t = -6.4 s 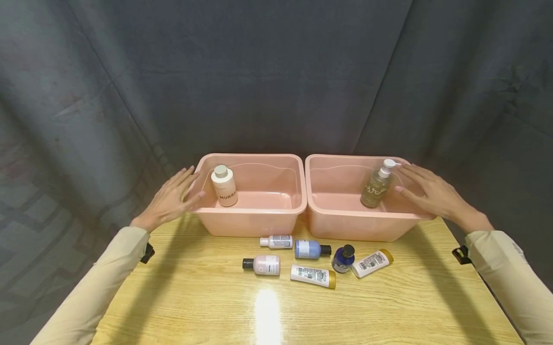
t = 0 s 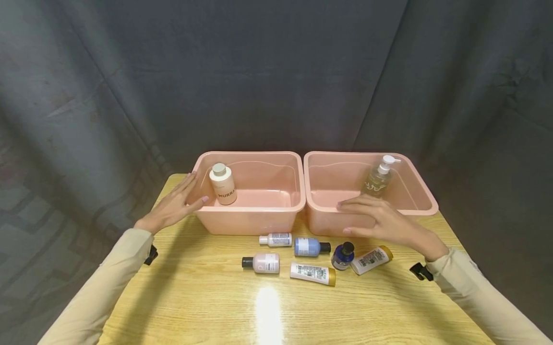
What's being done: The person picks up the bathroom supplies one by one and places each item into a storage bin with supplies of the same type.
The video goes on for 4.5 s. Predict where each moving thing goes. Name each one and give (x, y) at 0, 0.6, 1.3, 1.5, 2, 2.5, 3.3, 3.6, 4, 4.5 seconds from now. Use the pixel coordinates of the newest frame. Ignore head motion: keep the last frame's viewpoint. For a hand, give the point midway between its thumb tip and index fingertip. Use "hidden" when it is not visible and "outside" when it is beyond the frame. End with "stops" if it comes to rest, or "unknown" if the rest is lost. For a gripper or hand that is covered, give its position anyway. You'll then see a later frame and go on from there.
right hand: (348, 224) (343, 232) (332, 242) (331, 243) (327, 243) (324, 245) (322, 252) (317, 250) (313, 250) (312, 251)

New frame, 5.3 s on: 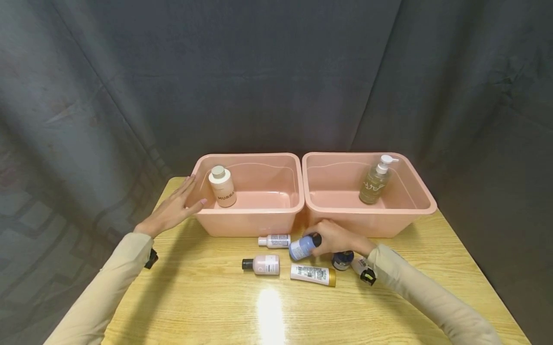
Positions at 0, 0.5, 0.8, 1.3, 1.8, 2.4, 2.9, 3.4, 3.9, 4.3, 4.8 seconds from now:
light blue bottle with black cap: (305, 246) (302, 245) (301, 243) (295, 246) (292, 245) (289, 246) (285, 243) (282, 232) (280, 216) (279, 206) (281, 195)
right hand: (310, 248) (306, 246) (305, 245) (305, 245) (303, 242) (299, 242) (298, 239) (295, 227) (293, 210) (293, 201) (296, 188)

